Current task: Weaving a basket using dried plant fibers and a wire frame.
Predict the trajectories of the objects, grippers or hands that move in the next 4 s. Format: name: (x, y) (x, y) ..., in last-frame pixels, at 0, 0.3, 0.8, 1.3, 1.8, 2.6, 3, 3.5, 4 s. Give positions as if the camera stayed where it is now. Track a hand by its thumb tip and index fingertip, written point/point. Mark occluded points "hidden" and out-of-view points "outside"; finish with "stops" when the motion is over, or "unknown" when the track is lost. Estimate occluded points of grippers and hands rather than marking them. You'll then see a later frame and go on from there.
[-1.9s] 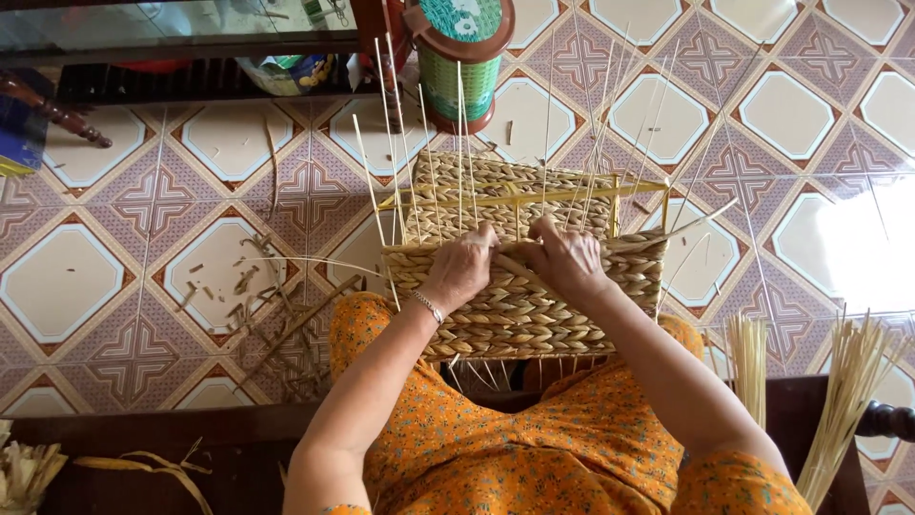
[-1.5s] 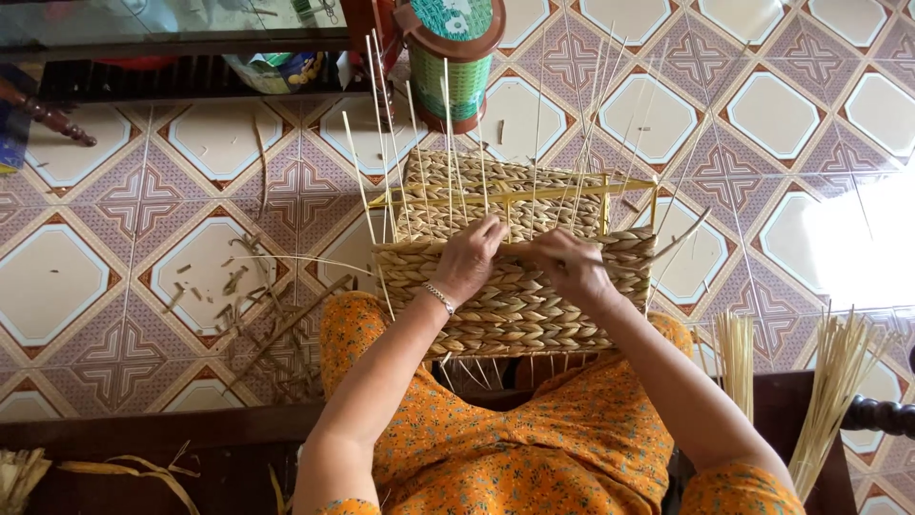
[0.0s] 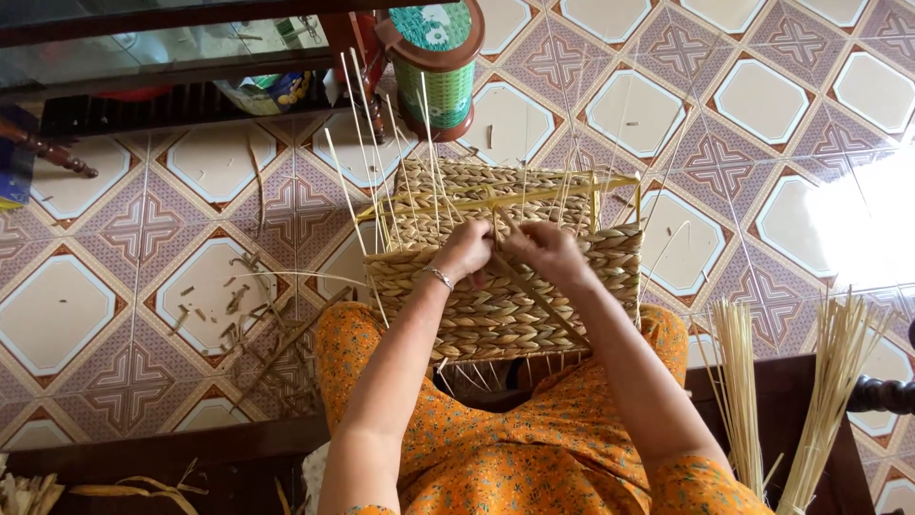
long brown fiber strand: (543, 300) (546, 305) (567, 283) (661, 237) (623, 250) (582, 242) (599, 272) (602, 259) (592, 247)
left hand: (487, 243)/(491, 246) (513, 237)/(494, 256) (511, 231)/(514, 224) (538, 270)/(523, 258) (511, 243)/(518, 234) (521, 236)/(533, 233) (557, 252)/(530, 250) (522, 237)/(525, 239) (534, 217)/(527, 213)
right hand: (524, 236)/(517, 231) (576, 244)/(560, 253) (573, 296)/(575, 290) (582, 212)/(594, 217) (541, 239)/(561, 237) (569, 239)/(586, 247) (579, 223)/(585, 234) (543, 230)/(573, 228) (590, 245)/(614, 254)

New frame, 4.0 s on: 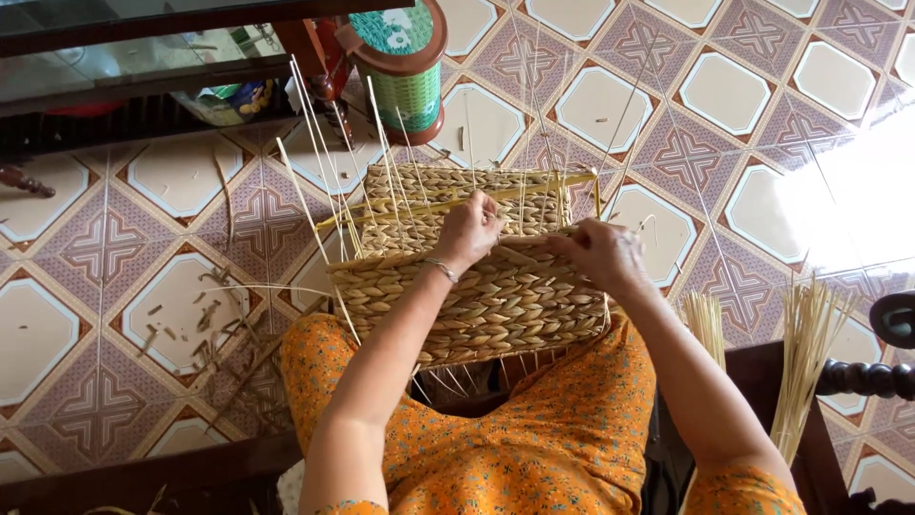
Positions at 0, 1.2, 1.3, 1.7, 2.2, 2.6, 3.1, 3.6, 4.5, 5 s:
black-handled scissors: hidden hidden hidden hidden hidden hidden hidden (657, 447) (681, 425) (600, 402)
long brown fiber strand: (558, 243) (564, 283) stops
wide tan fiber strand: outside outside outside (280, 459) (302, 485) (440, 400) (576, 353) (612, 345) (582, 338) (581, 344)
thin twisted fiber strand: hidden hidden hidden hidden hidden hidden (402, 451) (422, 427) (439, 413) (448, 426)
right hand: (554, 242)/(579, 249) (565, 241)/(584, 244) (568, 247)/(584, 248) (570, 250)/(583, 251) (513, 302)/(522, 282) (477, 348)/(463, 339) (594, 298)/(583, 289) (703, 407)/(700, 411) (660, 451)/(681, 427) (575, 435)/(614, 375)

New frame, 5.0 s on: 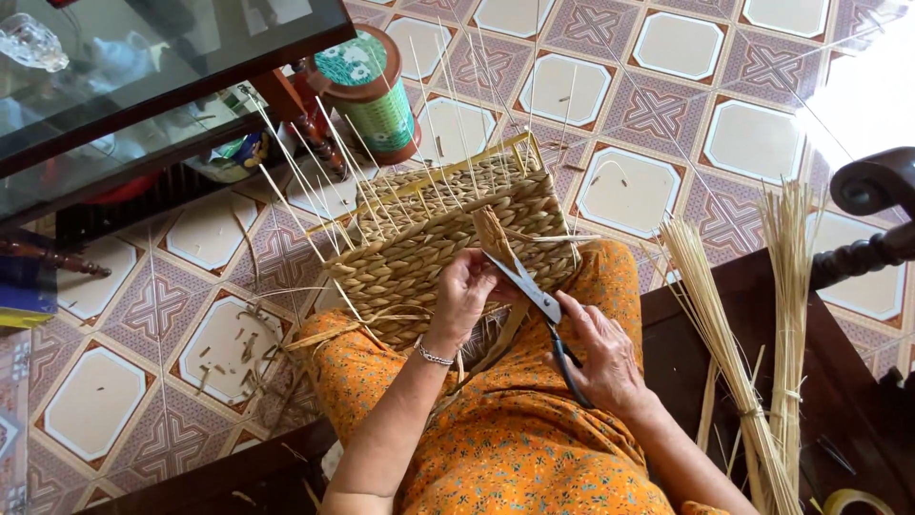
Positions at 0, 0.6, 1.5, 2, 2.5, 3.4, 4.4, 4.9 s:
woven basket on wire frame: (450, 240) (450, 240) (450, 240) (450, 240) (450, 240) (450, 240) (440, 218) (434, 217)
black-handled scissors: (550, 315) (548, 327) (672, 335) (664, 386) (653, 355) stops
wide tan fiber strand: (497, 255) (500, 263) (476, 266) (495, 257) (530, 263) (759, 155) (549, 143) (524, 158)
left hand: (497, 267)/(498, 261) (489, 260)/(497, 262) (482, 255)/(480, 264) (496, 260)/(492, 247) (522, 276)/(515, 266) (458, 247)/(455, 241) (455, 205)/(450, 202) (451, 187)/(451, 182)
right hand: (544, 354)/(562, 291) (544, 365)/(561, 315) (655, 353)/(681, 331) (662, 412)/(679, 401) (553, 249)/(542, 249) (768, 69)/(758, 65) (458, 200)/(466, 195) (482, 207)/(468, 182)

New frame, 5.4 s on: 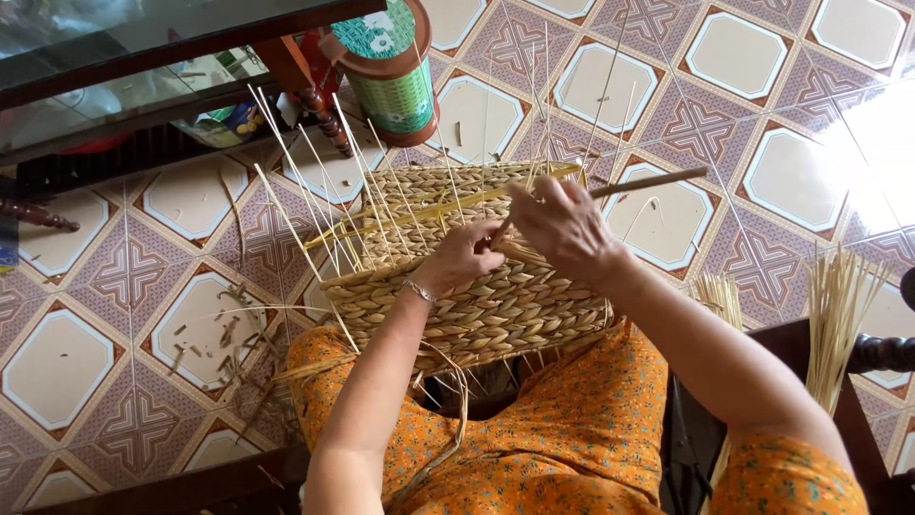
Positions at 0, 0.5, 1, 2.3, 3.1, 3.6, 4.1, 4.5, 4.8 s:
wide tan fiber strand: (536, 259) (577, 272) (609, 273) (623, 261) (622, 214) (665, 244) (641, 257) (608, 292) (610, 275)
left hand: (499, 258)/(492, 256) (509, 227)/(502, 229) (501, 216)/(498, 208) (534, 235)/(521, 232) (498, 235)/(503, 239) (511, 200)/(516, 195) (526, 237)/(537, 213) (564, 240)/(542, 244) (541, 228)/(535, 224)
right hand: (513, 210)/(515, 202) (552, 234)/(556, 242) (546, 242)/(555, 243) (552, 213)/(547, 222) (525, 221)/(551, 212) (542, 251)/(557, 227) (553, 236)/(564, 241) (552, 221)/(570, 218) (549, 225)/(564, 226)

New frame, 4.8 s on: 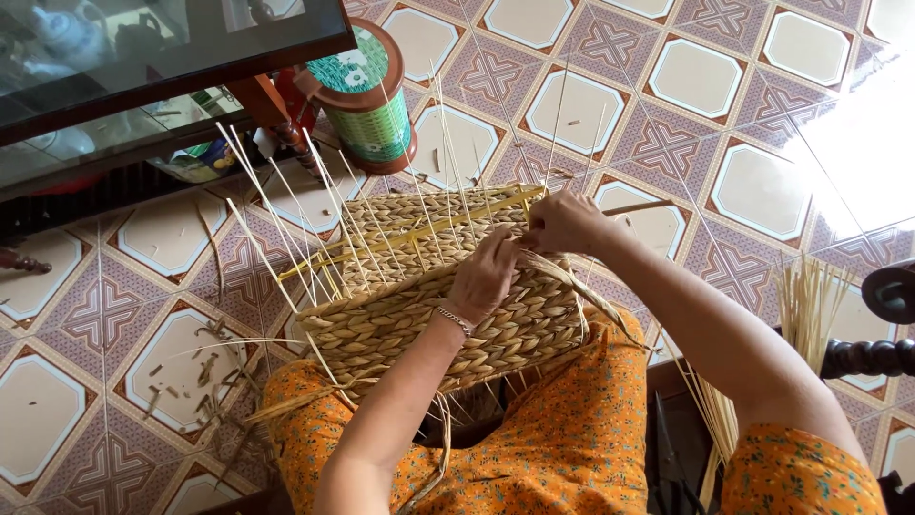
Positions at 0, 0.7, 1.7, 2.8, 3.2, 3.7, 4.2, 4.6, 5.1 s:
wide tan fiber strand: (586, 290) (586, 291) (539, 320) stops
thin twisted fiber strand: (445, 451) (445, 451) (418, 423) (358, 456) (379, 476) (444, 411) (451, 406) (420, 411) (423, 440)
left hand: (516, 248)/(510, 243) (500, 221)/(495, 206) (339, 376)/(346, 382) (327, 458)/(326, 444) (274, 488)/(272, 484) outside outside outside outside
right hand: (526, 242)/(541, 243) (543, 238)/(570, 240) (429, 377)/(419, 350) (356, 450)/(339, 430) (356, 421)/(338, 449) (431, 314)/(419, 322) (454, 313)/(462, 328) (401, 337)/(397, 357) (376, 399)/(372, 404)

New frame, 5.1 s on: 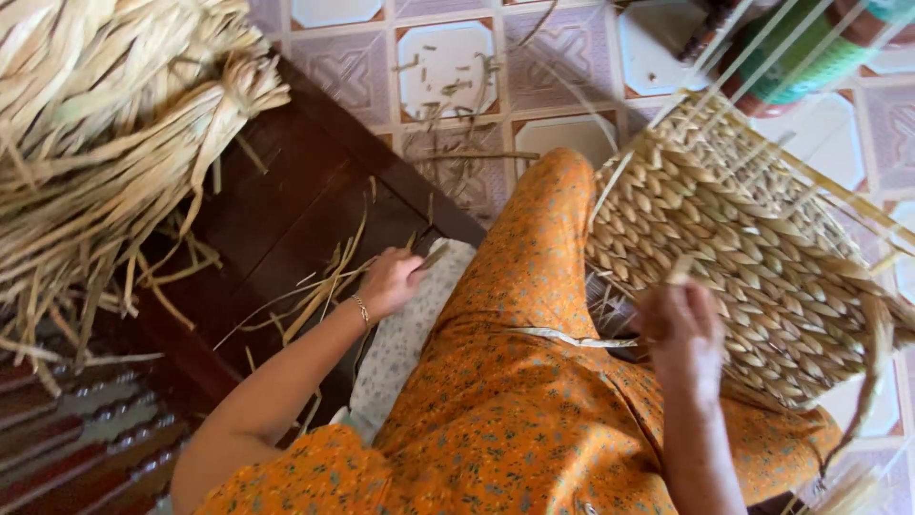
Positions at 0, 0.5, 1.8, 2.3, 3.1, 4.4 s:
woven basket on wire frame: (743, 255) (743, 255) (741, 259) (733, 255) (777, 273) (736, 263)
wide tan fiber strand: (872, 372) (872, 372) outside outside outside (860, 385)
thin twisted fiber strand: (629, 340) (593, 341) (587, 360) stops
stiff olive-brown fiber strand: (407, 275) (529, 254) (860, 361) outside outside (809, 361)
left hand: (422, 281)/(418, 274) (583, 270)/(574, 259) (819, 290)/(819, 290) (829, 284)/(830, 284) (840, 314)/(861, 318) (848, 290)/(848, 285)
right hand: (675, 284)/(665, 283) (524, 326)/(524, 307) (870, 324)/(886, 337) (837, 302)/(865, 321) outside (885, 338)/(874, 345)

